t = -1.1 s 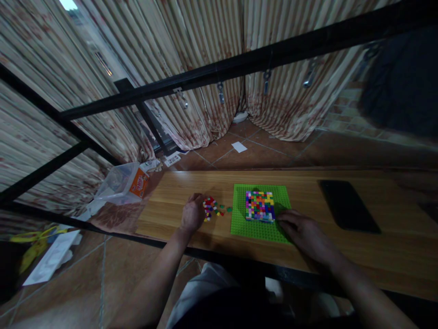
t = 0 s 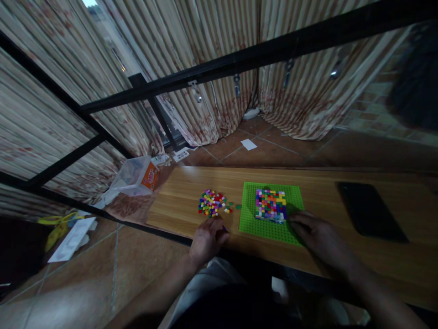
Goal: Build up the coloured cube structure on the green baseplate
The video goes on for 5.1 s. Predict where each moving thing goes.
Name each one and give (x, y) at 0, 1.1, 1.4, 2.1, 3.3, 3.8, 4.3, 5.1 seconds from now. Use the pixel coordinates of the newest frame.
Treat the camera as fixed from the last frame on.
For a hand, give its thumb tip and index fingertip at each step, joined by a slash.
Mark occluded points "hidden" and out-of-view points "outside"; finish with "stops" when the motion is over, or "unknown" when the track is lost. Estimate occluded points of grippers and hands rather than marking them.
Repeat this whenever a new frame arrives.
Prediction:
left hand: (225, 234)/(225, 225) (218, 197)/(220, 197) (218, 195)/(219, 194) (219, 220)/(221, 218) (226, 212)/(228, 212) (235, 213)/(231, 202) (213, 211)/(212, 204) (220, 212)/(223, 202)

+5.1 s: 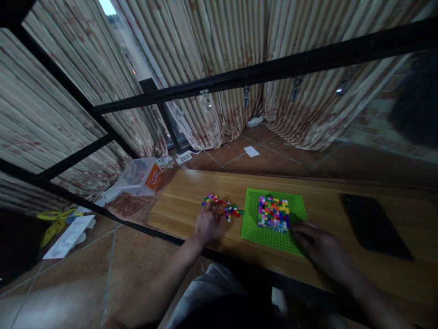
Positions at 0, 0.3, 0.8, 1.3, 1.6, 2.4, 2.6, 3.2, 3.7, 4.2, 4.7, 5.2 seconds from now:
left hand: (223, 217)/(227, 207) (230, 215)/(229, 208) (227, 215)/(225, 208) (228, 213)/(231, 211) (231, 214)/(235, 212) (228, 207)/(228, 207) (227, 205)/(227, 207) (226, 210)/(230, 214) (227, 210)/(230, 210) (223, 210)/(229, 210) (223, 210)/(230, 209) (222, 208)/(230, 206)

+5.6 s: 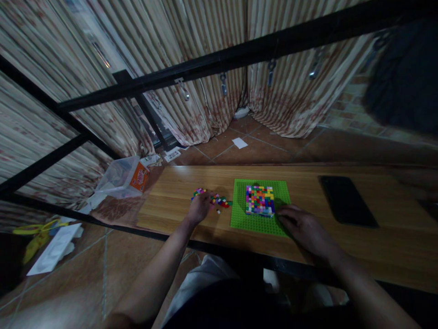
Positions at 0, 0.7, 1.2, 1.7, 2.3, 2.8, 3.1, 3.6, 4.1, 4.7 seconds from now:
left hand: (210, 198)/(216, 197) (210, 197)/(215, 198) (214, 207)/(217, 206) (210, 204)/(212, 202) (218, 209)/(221, 209) (206, 198)/(209, 200) (212, 201)/(215, 200) (213, 200)/(214, 201) (212, 201)/(215, 201) (215, 203)/(220, 199)

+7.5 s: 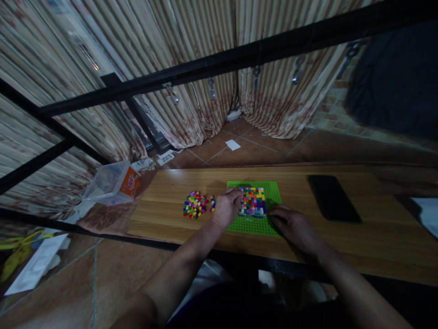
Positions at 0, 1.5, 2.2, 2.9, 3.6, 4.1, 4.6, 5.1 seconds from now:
dark green brick: (223, 206) (223, 206) (223, 206) (218, 204) (238, 191) stops
left hand: (241, 197)/(247, 197) (209, 201)/(212, 199) (216, 209)/(221, 207) (215, 206)/(219, 205) (237, 194)/(240, 192) (239, 195)/(240, 191) (239, 196)/(239, 189) (239, 187)/(240, 187)

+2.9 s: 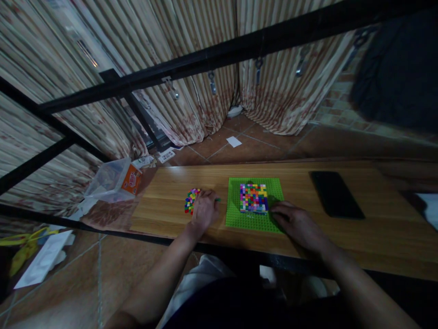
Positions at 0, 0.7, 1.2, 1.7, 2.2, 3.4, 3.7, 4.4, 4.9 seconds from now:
dark green brick: (219, 200) (239, 188) (239, 187) (241, 186) (240, 185) hidden hidden hidden hidden
small coloured cube: hidden hidden hidden hidden hidden hidden hidden (216, 186) (244, 187)
left hand: (216, 202)/(220, 201) (238, 190)/(242, 188) (241, 191)/(241, 188) (241, 192)/(240, 185) (241, 184)/(241, 184) (204, 198)/(210, 197) (206, 197)/(212, 196) (217, 188)/(217, 189) (242, 189)/(248, 192)

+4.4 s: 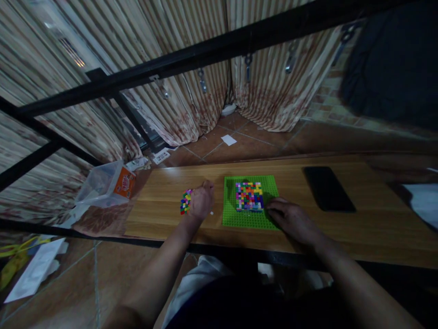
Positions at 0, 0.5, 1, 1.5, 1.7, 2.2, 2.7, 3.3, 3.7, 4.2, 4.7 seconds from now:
small coloured cube: (211, 186) (239, 186) (241, 182) (246, 181) (247, 181) (243, 181) (241, 182) hidden hidden hidden hidden
small red cube: hidden hidden hidden hidden hidden hidden hidden hidden (209, 211) (210, 210) (248, 201)
left hand: (212, 188)/(213, 189) (237, 189)/(243, 191) (239, 190)/(244, 183) (238, 189)/(246, 184) (238, 189)/(246, 183) (240, 189)/(244, 180) (242, 191)/(245, 184) (227, 191)/(228, 177) (168, 201)/(168, 195) (176, 196)/(179, 192) (176, 195)/(178, 191)
right hand: (271, 212)/(263, 212) (271, 211)/(263, 211) (270, 211)/(263, 212) (271, 212)/(263, 211) (271, 212)/(263, 211) (270, 212)/(262, 211) (271, 211)/(263, 212) (270, 213)/(264, 211) (255, 226)/(252, 222) (213, 214)/(214, 214) (252, 207)/(251, 204)

